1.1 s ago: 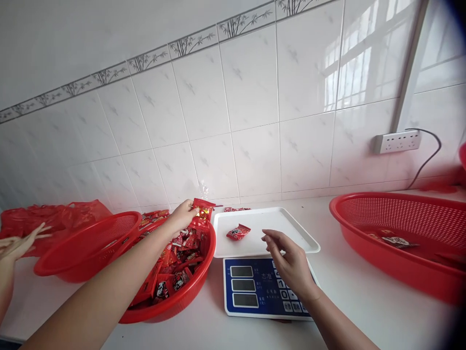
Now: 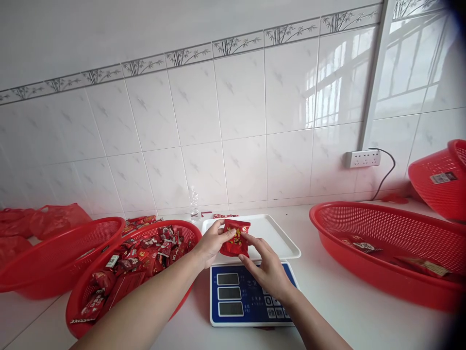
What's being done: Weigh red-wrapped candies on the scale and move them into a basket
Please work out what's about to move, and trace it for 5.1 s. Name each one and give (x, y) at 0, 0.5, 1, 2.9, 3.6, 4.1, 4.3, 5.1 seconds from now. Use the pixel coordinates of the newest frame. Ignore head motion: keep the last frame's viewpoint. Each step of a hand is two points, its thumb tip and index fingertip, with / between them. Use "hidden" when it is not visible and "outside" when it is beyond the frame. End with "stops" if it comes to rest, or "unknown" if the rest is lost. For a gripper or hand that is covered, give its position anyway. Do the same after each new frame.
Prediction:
red and yellow snack packet: (235, 238) (238, 238) (240, 242) (246, 239) stops
left hand: (239, 227)/(235, 223) (234, 224)/(230, 218) (219, 243)/(222, 237) (179, 278)/(184, 278) (192, 271)/(192, 272) (187, 259)/(188, 258) (190, 252)/(193, 244) (188, 226)/(181, 231)
right hand: (243, 254)/(241, 233) (244, 252)/(241, 235) (242, 251)/(240, 246) (249, 245)/(246, 245) stops

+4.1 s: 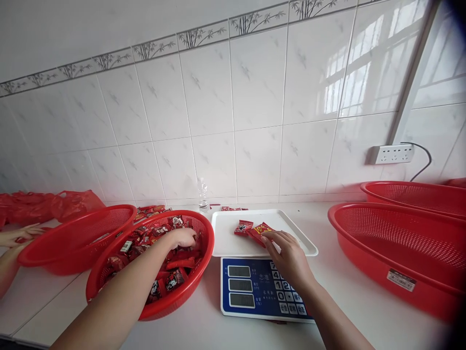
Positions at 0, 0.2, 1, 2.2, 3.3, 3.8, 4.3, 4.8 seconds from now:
red and yellow snack packet: (261, 233) (260, 234) (263, 233) (277, 230) stops
flat red snack packet: hidden hidden (199, 222) (249, 237) (243, 241) stops
left hand: (198, 249)/(198, 247) (200, 242)/(203, 235) (199, 217)/(192, 221) (237, 232)/(240, 218) (199, 255)/(197, 248) unknown
right hand: (264, 238)/(260, 238) (264, 238)/(260, 238) (266, 237)/(261, 237) (256, 248)/(254, 242) (260, 243)/(255, 237) (261, 242)/(256, 237) (260, 242)/(256, 237) (266, 236)/(261, 233)

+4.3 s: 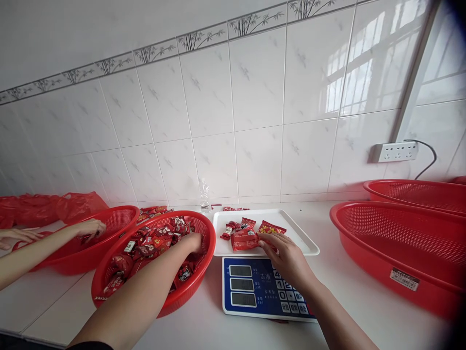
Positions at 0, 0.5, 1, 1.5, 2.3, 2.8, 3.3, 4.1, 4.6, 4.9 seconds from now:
flat red snack packet: (245, 240) (245, 240) (245, 240) (245, 240) (253, 243) (259, 246) (259, 246) (259, 246) (259, 246) (256, 242)
small red wrapped candy: hidden hidden (191, 218) (202, 207) (240, 231) (233, 239) stops
left hand: (203, 254)/(202, 249) (194, 233)/(193, 230) (187, 216)/(191, 209) (198, 210)/(203, 203) (243, 236)/(244, 234) (233, 214)/(235, 206) (218, 231)/(220, 221) (224, 246)/(227, 235) stops
right hand: (261, 242)/(257, 236) (267, 236)/(262, 232) (268, 235)/(263, 232) (265, 239)/(261, 234) (267, 237)/(263, 234) (270, 237)/(266, 230) (230, 244)/(228, 227) (226, 235)/(225, 228) (266, 233)/(268, 219) (251, 239)/(252, 226)

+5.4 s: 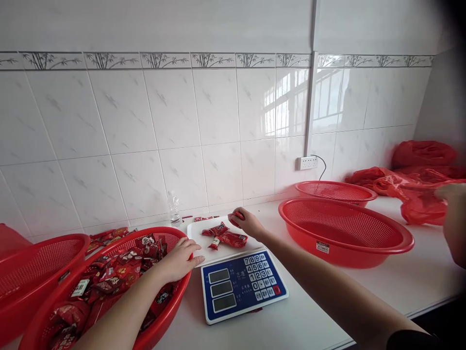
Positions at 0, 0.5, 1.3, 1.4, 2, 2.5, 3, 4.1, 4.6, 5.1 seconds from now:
small red candy packet with dark print: (218, 230) (218, 230) (218, 230) (218, 230) (214, 225) (237, 201) hidden hidden hidden hidden
left hand: (204, 256)/(204, 249) (204, 257)/(204, 250) (189, 240)/(187, 239) (178, 250)/(175, 246) (186, 252)/(186, 247) (187, 254)/(187, 249) (187, 256)/(188, 252) (183, 267)/(187, 261) (178, 277)/(183, 269) (174, 283)/(177, 272)
right hand: (232, 216)/(232, 218) (234, 215)/(230, 212) (203, 233)/(205, 211) (209, 244)/(209, 222) (222, 232)/(217, 227) (243, 205)/(242, 202) (290, 215)/(293, 207) (233, 215)/(237, 217) (285, 214)/(285, 209) (225, 233)/(222, 227)

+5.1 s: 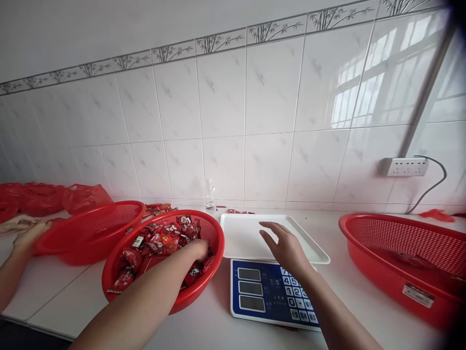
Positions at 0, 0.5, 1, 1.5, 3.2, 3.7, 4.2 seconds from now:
left hand: (203, 263)/(207, 253) (203, 240)/(201, 236) (226, 220)/(220, 215) (196, 245)/(199, 237) unknown
right hand: (262, 232)/(259, 225) (275, 233)/(267, 231) stops

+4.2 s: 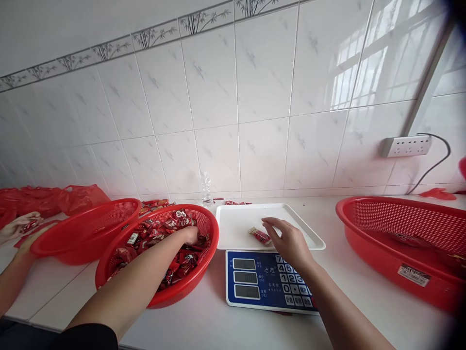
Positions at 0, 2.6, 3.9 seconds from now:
left hand: (201, 245)/(200, 242) (196, 237)/(195, 236) (267, 214)/(266, 217)
right hand: (267, 224)/(262, 223) (276, 221)/(272, 218) (277, 221)/(272, 217)

